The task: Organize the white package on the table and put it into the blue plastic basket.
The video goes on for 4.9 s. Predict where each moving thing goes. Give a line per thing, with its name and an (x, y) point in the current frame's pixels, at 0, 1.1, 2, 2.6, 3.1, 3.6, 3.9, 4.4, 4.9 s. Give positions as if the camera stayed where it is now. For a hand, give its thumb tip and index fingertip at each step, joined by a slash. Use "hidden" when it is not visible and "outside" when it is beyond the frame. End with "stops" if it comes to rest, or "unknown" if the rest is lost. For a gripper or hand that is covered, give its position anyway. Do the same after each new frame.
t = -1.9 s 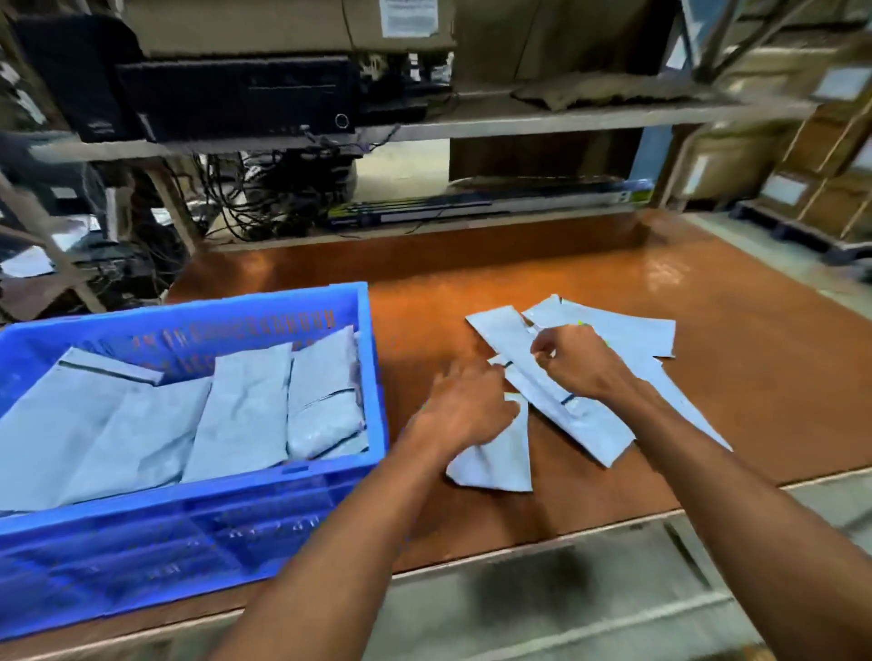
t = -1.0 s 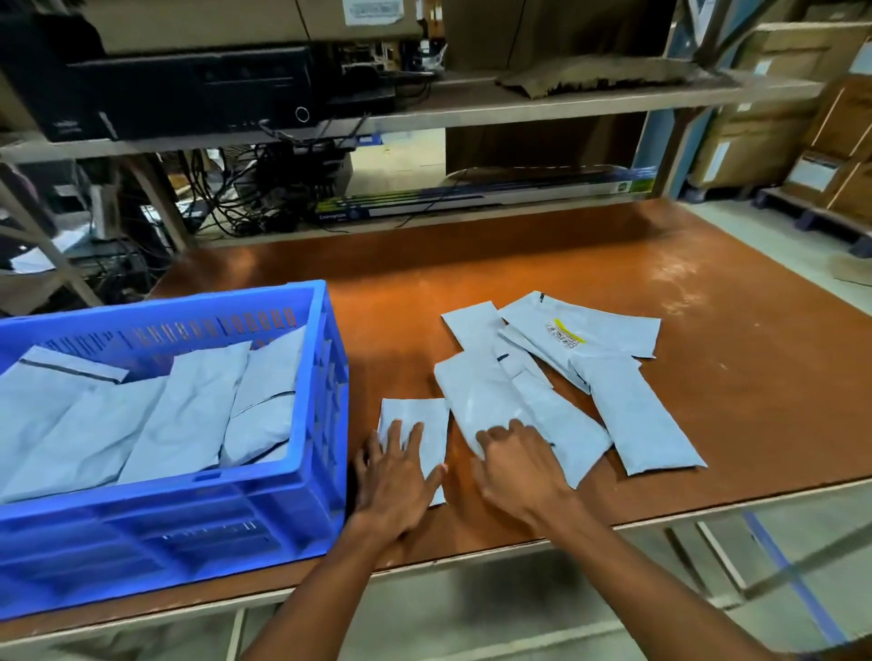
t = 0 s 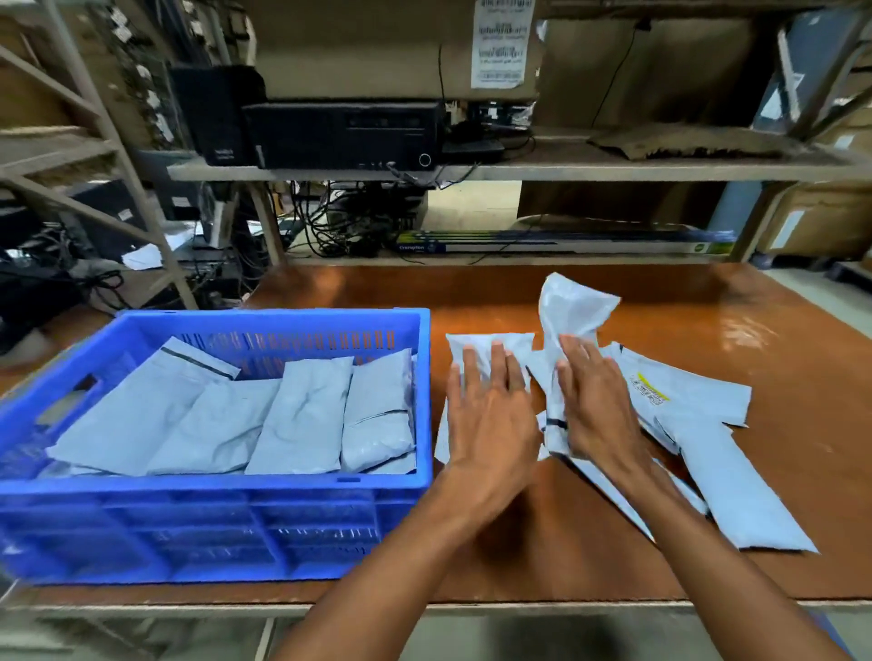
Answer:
small white package: (490, 393) (208, 424) (212, 421) (212, 421) (212, 421) (212, 421) (212, 421) hidden hidden
white package with black stripe: (570, 361) (292, 414) (308, 408) stops
white package with black stripe: (634, 493) (634, 493) (634, 493) (596, 466) (527, 502) (517, 478) (426, 298) (137, 397) (138, 425)
plain white package: (738, 484) (738, 484) (738, 484) (724, 477) (643, 505) (636, 477) (530, 317) (194, 396) (221, 424)
left hand: (515, 407)/(505, 344) (249, 399)/(249, 359) (536, 383)/(521, 345) (693, 511)/(667, 478) (590, 501)/(556, 448) (536, 481)/(532, 432) (439, 300)/(444, 240) (151, 382)/(155, 346) (171, 415)/(180, 380)
right hand: (563, 359)/(557, 340) (259, 382)/(286, 365) (545, 346)/(537, 341) (701, 491)/(705, 463) (590, 500)/(599, 453) (609, 463)/(603, 429) (526, 301)/(533, 256) (168, 374)/(204, 354) (183, 423)/(235, 377)

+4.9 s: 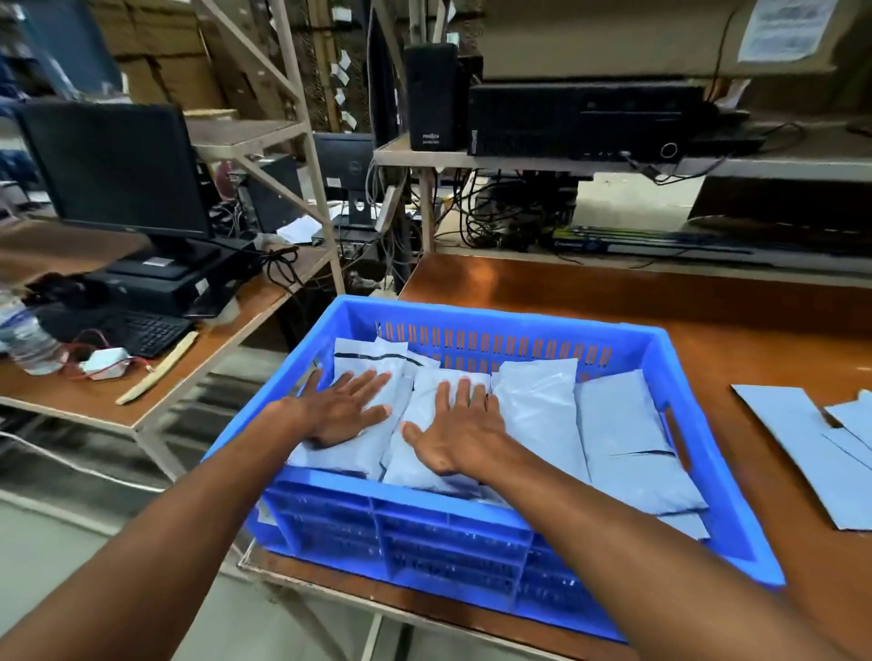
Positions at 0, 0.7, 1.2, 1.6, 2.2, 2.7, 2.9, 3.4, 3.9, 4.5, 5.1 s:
white package with black stripe: (352, 412) (344, 387) stops
plain white package: (443, 429) (426, 410) stops
plain white package: (811, 450) (811, 450) (833, 452) (810, 452) (731, 508) (735, 525) (742, 522) (836, 321) (539, 417) (524, 430) (532, 422)
white package with yellow label: outside outside outside outside outside (862, 594) (860, 589) outside (619, 433) (619, 444) (628, 443)
left hand: (389, 409)/(389, 371) (784, 402)/(750, 357) outside outside/(869, 501) (807, 546)/(761, 492) (802, 559)/(770, 502) (786, 554)/(771, 509) outside/(869, 284) (572, 425)/(549, 406) (565, 380)/(542, 349) outside
right hand: (407, 422)/(445, 378) (832, 389)/(816, 396) outside outside (870, 564)/(867, 526) (835, 586)/(831, 534) (852, 587)/(822, 541) outside (581, 439)/(602, 396) (580, 416)/(589, 386) outside

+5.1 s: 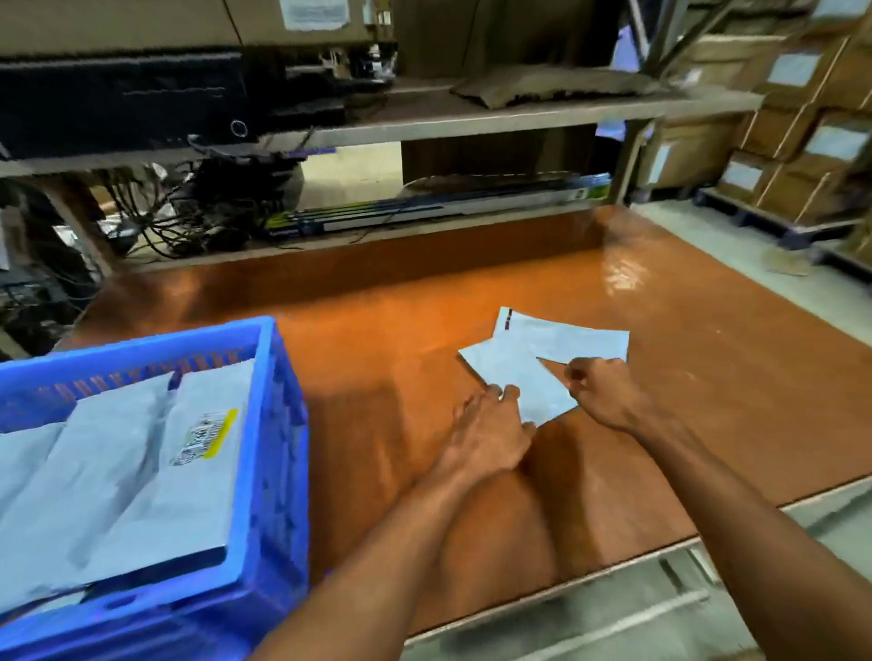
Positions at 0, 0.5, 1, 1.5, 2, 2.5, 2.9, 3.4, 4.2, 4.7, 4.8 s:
small white package: (518, 379) (521, 374) (417, 454) (410, 473) (393, 453) outside outside outside outside stops
white package with black stripe: (564, 341) (567, 340) (507, 423) (500, 444) (472, 426) (140, 315) (18, 476) (56, 488) outside stops
blue plastic basket: (136, 491) (136, 491) (136, 491) (136, 491) (136, 491) (136, 491) (136, 491) (136, 491) (166, 493) (241, 468) (295, 463)
left hand: (534, 422)/(514, 391) (573, 401)/(550, 374) (451, 477)/(448, 463) (447, 469)/(425, 426) (414, 455)/(404, 408) outside outside outside outside outside outside
right hand: (574, 389)/(565, 385) (572, 376)/(577, 356) (496, 492)/(498, 481) (469, 460)/(464, 421) (465, 425)/(455, 399) (46, 337)/(67, 299) outside outside (264, 415)/(262, 364) (364, 423)/(379, 355) (433, 446)/(453, 368)

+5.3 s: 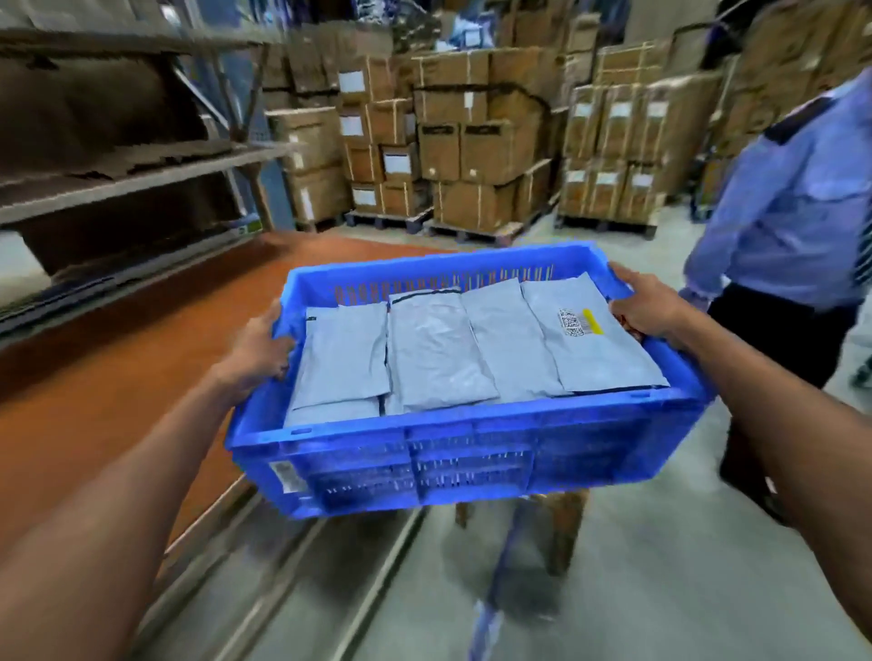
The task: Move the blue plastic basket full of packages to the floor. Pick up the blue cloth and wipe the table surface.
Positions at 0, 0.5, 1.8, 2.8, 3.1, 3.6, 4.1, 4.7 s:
blue plastic basket: (461, 379) (719, 436) (695, 540) (681, 535) stops
blue cloth: hidden hidden (504, 444) (504, 444) (504, 444) (523, 463) (526, 418) (477, 336)
left hand: (286, 341)/(290, 304) (557, 367)/(572, 343) (614, 498)/(613, 477) (611, 466)/(614, 463) (531, 441)/(527, 435) (517, 428)/(516, 410) (519, 386)/(527, 381) (508, 291)/(501, 276)
right hand: (620, 310)/(609, 273) outside (791, 567)/(794, 540) (669, 474)/(659, 467) (571, 433)/(561, 422) (533, 429)/(523, 409) (537, 384)/(536, 384) (527, 295)/(506, 278)

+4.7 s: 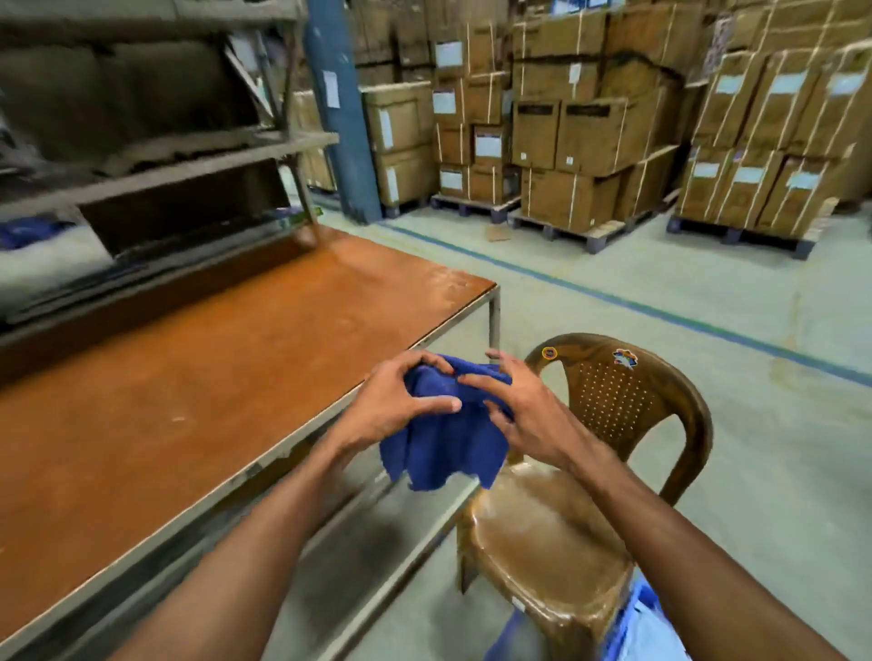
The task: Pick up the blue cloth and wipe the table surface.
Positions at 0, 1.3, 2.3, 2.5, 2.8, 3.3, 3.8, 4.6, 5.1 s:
blue cloth: (444, 423) outside outside outside outside outside outside outside outside
left hand: (454, 402)/(448, 376) outside outside outside outside outside outside outside outside
right hand: (494, 403)/(465, 374) outside outside outside outside outside outside outside outside

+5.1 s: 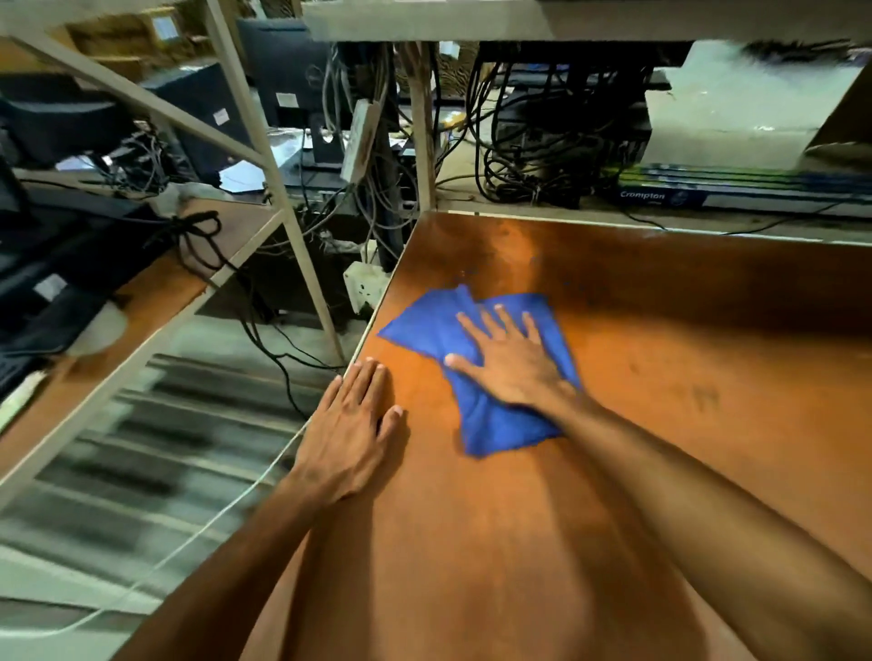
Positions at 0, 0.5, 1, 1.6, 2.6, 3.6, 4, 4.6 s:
blue cloth: (488, 361) (441, 358) (553, 428) outside outside (781, 515) (736, 417) (694, 296)
left hand: (399, 406)/(380, 361) (397, 412)/(369, 368) (398, 412)/(376, 373) (358, 500)/(366, 444) (335, 625)/(338, 546) (585, 489)/(555, 422) (613, 414)/(579, 361) (621, 305)/(595, 271)
right hand: (451, 357)/(466, 313) (400, 348)/(410, 308) (509, 419)/(527, 367) outside/(441, 594) outside (734, 490)/(747, 432) (695, 397)/(701, 351) (666, 275)/(683, 255)

